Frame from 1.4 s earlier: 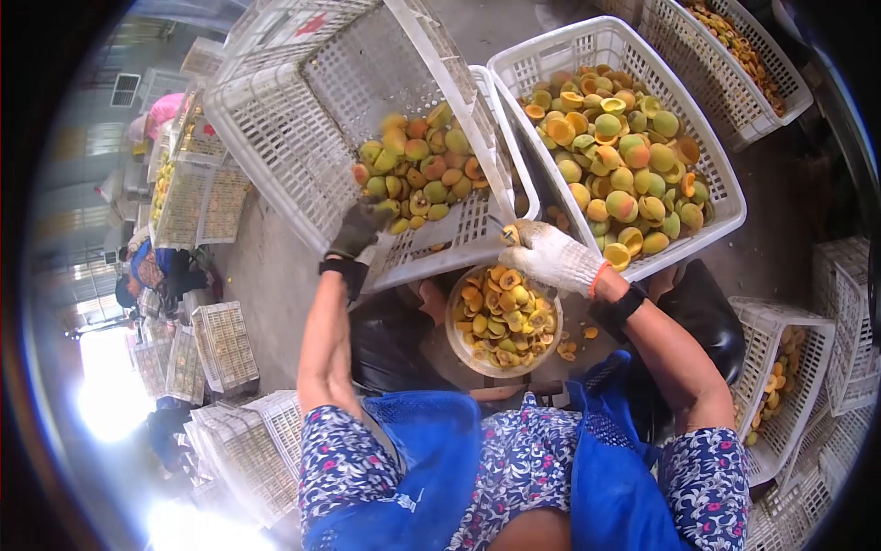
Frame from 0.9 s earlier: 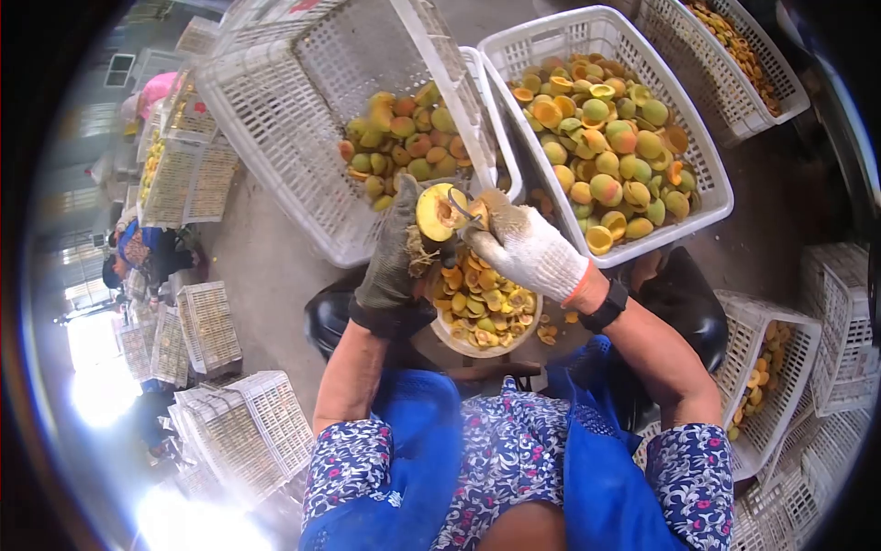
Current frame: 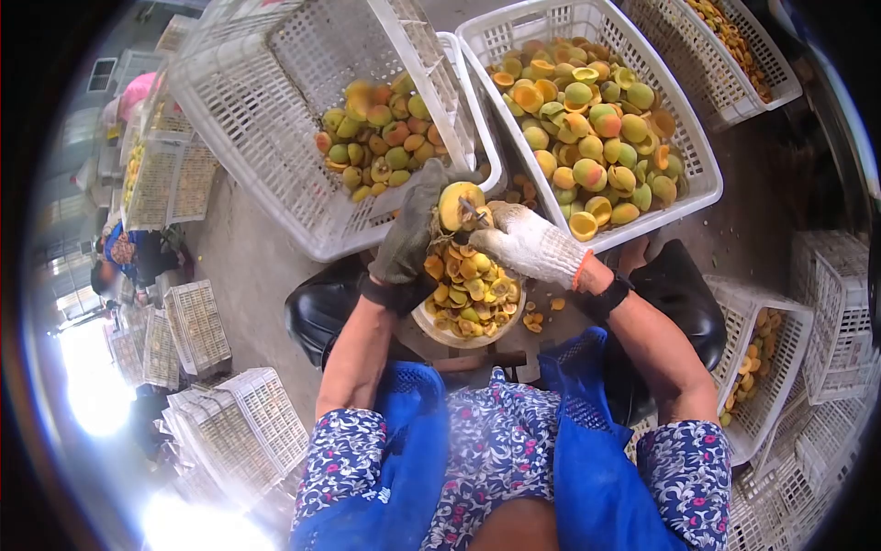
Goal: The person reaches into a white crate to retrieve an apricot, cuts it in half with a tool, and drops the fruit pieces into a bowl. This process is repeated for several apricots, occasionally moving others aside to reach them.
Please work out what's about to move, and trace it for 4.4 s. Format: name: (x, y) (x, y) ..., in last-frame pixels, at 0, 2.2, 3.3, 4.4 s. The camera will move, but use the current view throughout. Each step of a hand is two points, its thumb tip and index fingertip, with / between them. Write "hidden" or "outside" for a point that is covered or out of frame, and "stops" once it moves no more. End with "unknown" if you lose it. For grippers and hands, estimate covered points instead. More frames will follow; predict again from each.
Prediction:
metal pitting knife: (474, 214) (462, 185) (471, 211) (444, 273)
yellow-green apricot half: hidden (417, 164) (461, 205) (432, 259)
left hand: (437, 177)/(473, 178) (406, 172)/(415, 150) (434, 176)/(477, 190) (403, 231)/(449, 240)
right hand: (477, 238)/(481, 229) (472, 226)/(463, 213) (469, 239)/(472, 241) (451, 299)/(458, 304)

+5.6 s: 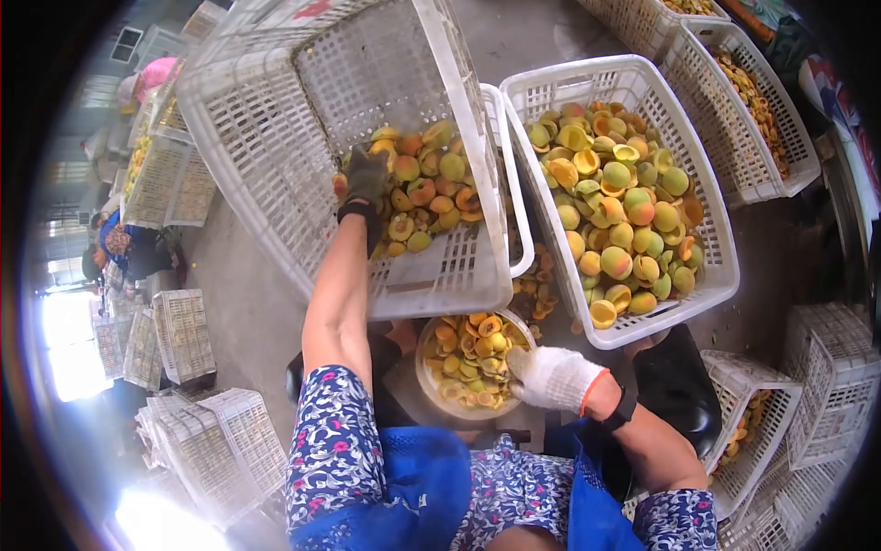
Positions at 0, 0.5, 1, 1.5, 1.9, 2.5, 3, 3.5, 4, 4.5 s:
metal pitting knife: hidden (518, 299) (537, 288) (533, 304) (516, 321) hidden hidden (529, 288) (520, 308) (518, 313)
orange apricot half with leaf: hidden (470, 259) (515, 272) (523, 290) (513, 305) (422, 354) hidden hidden hidden hidden
yellow-green apricot half: hidden hidden hidden hidden hidden hidden hidden (444, 236) (493, 309) (501, 307)
left hand: (380, 150)/(370, 150) (461, 274)/(459, 233) (522, 300)/(494, 255) (499, 271)/(528, 266) (488, 281)/(521, 280) (433, 343)/(434, 319) (443, 146)/(435, 122) (431, 244)/(430, 210) (459, 297)/(500, 270) (478, 304)/(504, 277)
right hand: (513, 383)/(522, 369) (516, 345)/(511, 327) (533, 334)/(529, 316) (530, 333)/(523, 329) (513, 343)/(506, 332) (523, 403)/(521, 400) (520, 381)/(523, 374) (525, 324)/(524, 304) (527, 345)/(529, 329) (520, 342)/(513, 319)

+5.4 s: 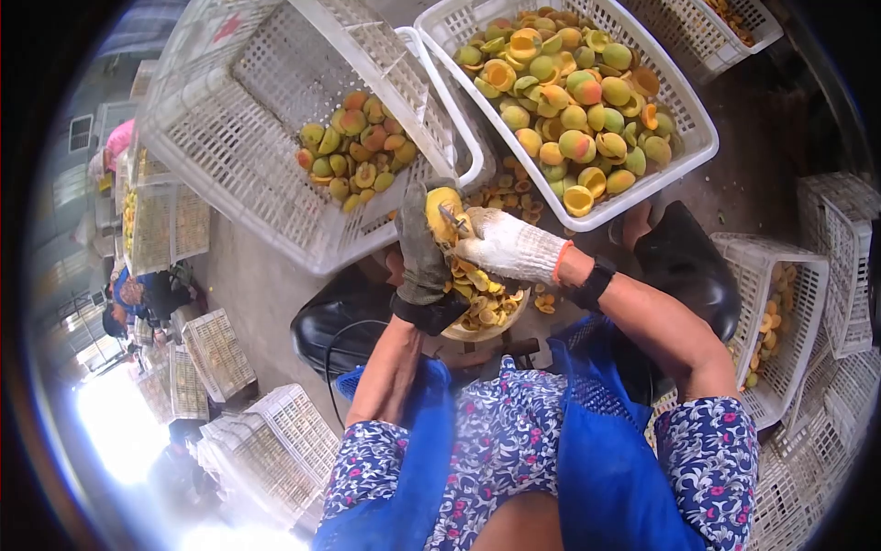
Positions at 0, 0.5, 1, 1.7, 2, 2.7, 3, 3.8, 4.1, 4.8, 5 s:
metal pitting knife: (454, 220) (445, 225) (447, 248) hidden hidden (440, 181) (451, 185) (453, 215) hidden hidden hidden
yellow-green apricot half: (442, 212) (440, 217) (447, 229) (365, 58) hidden hidden hidden hidden hidden hidden hidden
yellow apricot half: hidden hidden hidden hidden hidden (396, 177) (430, 178) (437, 208) hidden hidden hidden
left hand: (421, 197)/(452, 188) (443, 207)/(448, 196) (455, 227)/(457, 211) (282, 134)/(295, 109) (359, 124)/(364, 107) (396, 183)/(399, 159) (405, 178)/(430, 148) (396, 173)/(448, 187) (418, 205)/(449, 233) (351, 115)/(333, 109) (344, 116)/(331, 111)
right hand: (461, 242)/(463, 242) (459, 251)/(465, 256) (451, 270)/(452, 267) (497, 297)/(497, 289) (491, 279)/(493, 266) (458, 219)/(455, 210) (471, 225)/(463, 212) (456, 245)/(459, 232) (483, 292)/(492, 290) (502, 261)/(504, 252) (493, 257)/(498, 246)

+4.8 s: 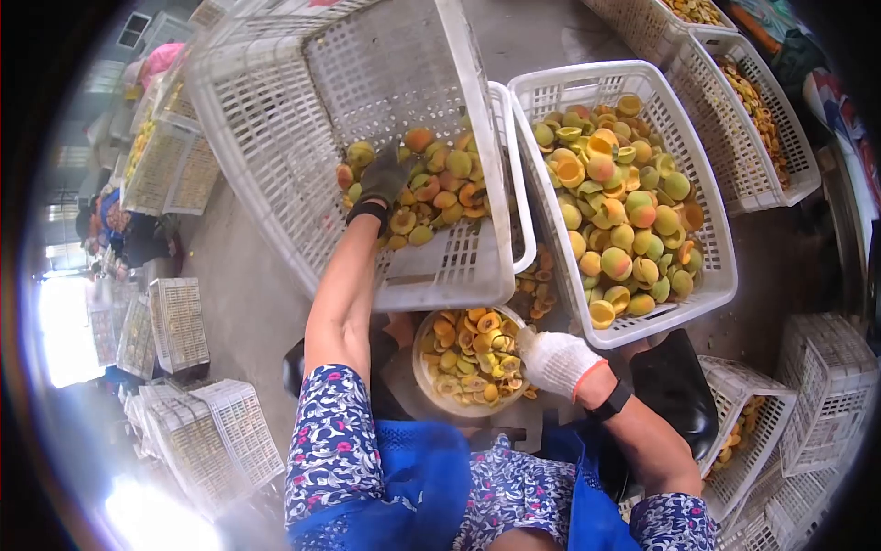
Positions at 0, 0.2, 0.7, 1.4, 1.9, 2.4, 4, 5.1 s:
metal pitting knife: hidden hidden (520, 293) (543, 295) (512, 320) hidden hidden (528, 331)
yellow-orange apricot half: hidden hidden (480, 266) (529, 277) (512, 320) hidden hidden hidden
pale yellow-green apricot half: hidden hidden hidden hidden hidden hidden (392, 329) (541, 344)
left hand: (412, 153)/(394, 138) (409, 153)/(394, 140) (454, 270)/(472, 230) (528, 307)/(515, 249) (508, 289)/(531, 298) (478, 359)/(474, 360) (383, 259)/(393, 219) (503, 297)/(519, 288)
right hand: (528, 362)/(531, 352) (521, 356)/(526, 345) (511, 333)/(511, 315) (535, 333)/(525, 337) (510, 352)/(504, 351) (490, 410)/(504, 407) (507, 380)/(511, 361) (534, 342)/(529, 332)

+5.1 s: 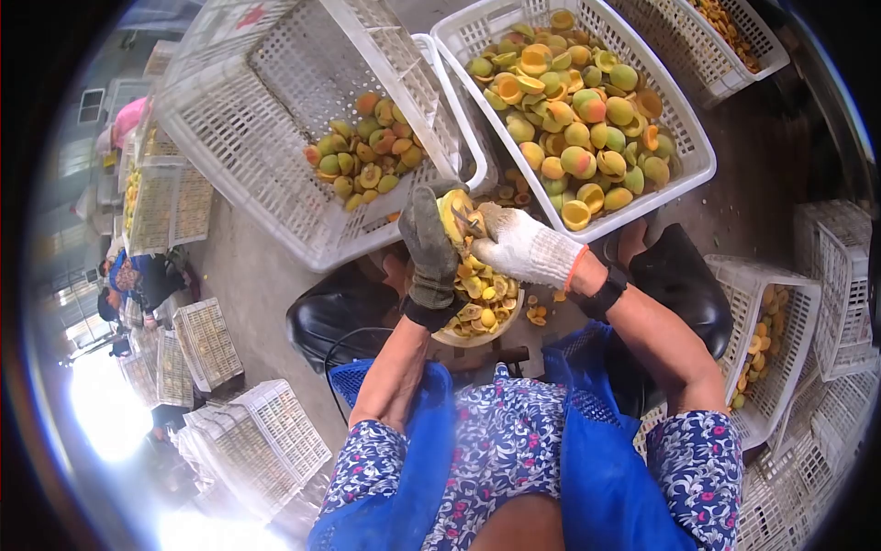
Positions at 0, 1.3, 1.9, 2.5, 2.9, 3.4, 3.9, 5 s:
metal pitting knife: (467, 222) (444, 234) (440, 264) hidden hidden hidden hidden (452, 210)
pale yellow-green apricot half: (454, 215) (437, 224) (444, 245) (358, 265) (407, 81) (524, 125) stops
left hand: (432, 194)/(452, 187) (416, 204)/(440, 201) (449, 229)/(453, 229) (345, 248)/(366, 237) (368, 150)/(360, 138) (381, 156)/(367, 145) (367, 155)/(349, 140) (409, 196)/(441, 173)
right hand: (471, 228)/(473, 226) (451, 258)/(454, 253) (443, 280)/(440, 283) (460, 311)/(461, 294) (473, 292)/(472, 279) (469, 286)/(473, 269) (466, 278)/(466, 263) (466, 235)/(465, 222)

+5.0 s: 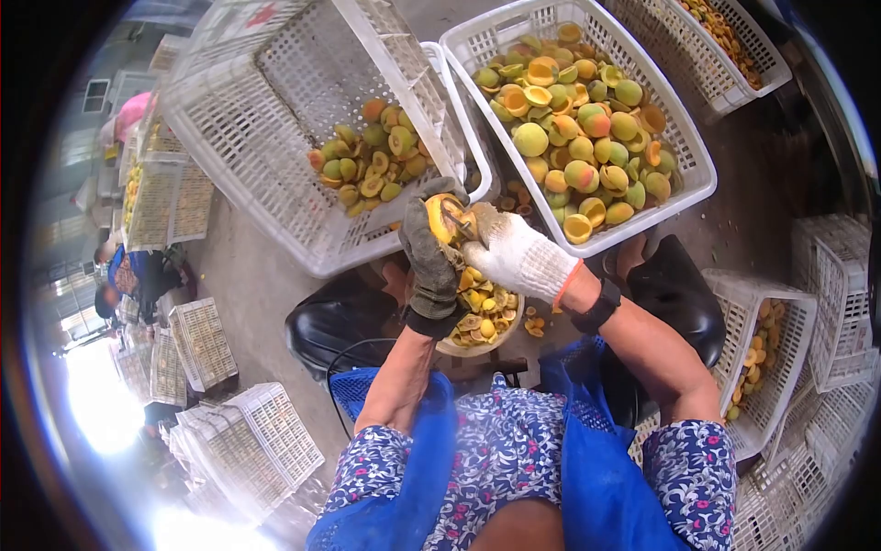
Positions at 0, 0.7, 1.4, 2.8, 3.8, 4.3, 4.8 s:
metal pitting knife: (458, 222) (457, 232) hidden (461, 189) (456, 227) (431, 276) hidden
orange apricot half: (445, 218) (449, 227) (383, 260) hidden hidden hidden hidden
red-blushed yellow apricot half: hidden hidden hidden (429, 174) (446, 216) (435, 253) (401, 107)
left hand: (417, 207)/(449, 184) (419, 197)/(455, 202) (369, 234)/(388, 235) (438, 187)/(425, 150) (414, 191)/(451, 193) (437, 237)/(454, 248) (363, 139)/(356, 118)
right hand: (471, 248)/(470, 234) (458, 253)/(467, 266) (494, 318)/(488, 308) (475, 233)/(470, 222) (452, 248)/(453, 246) (435, 290)/(440, 303) (495, 309)/(496, 301)

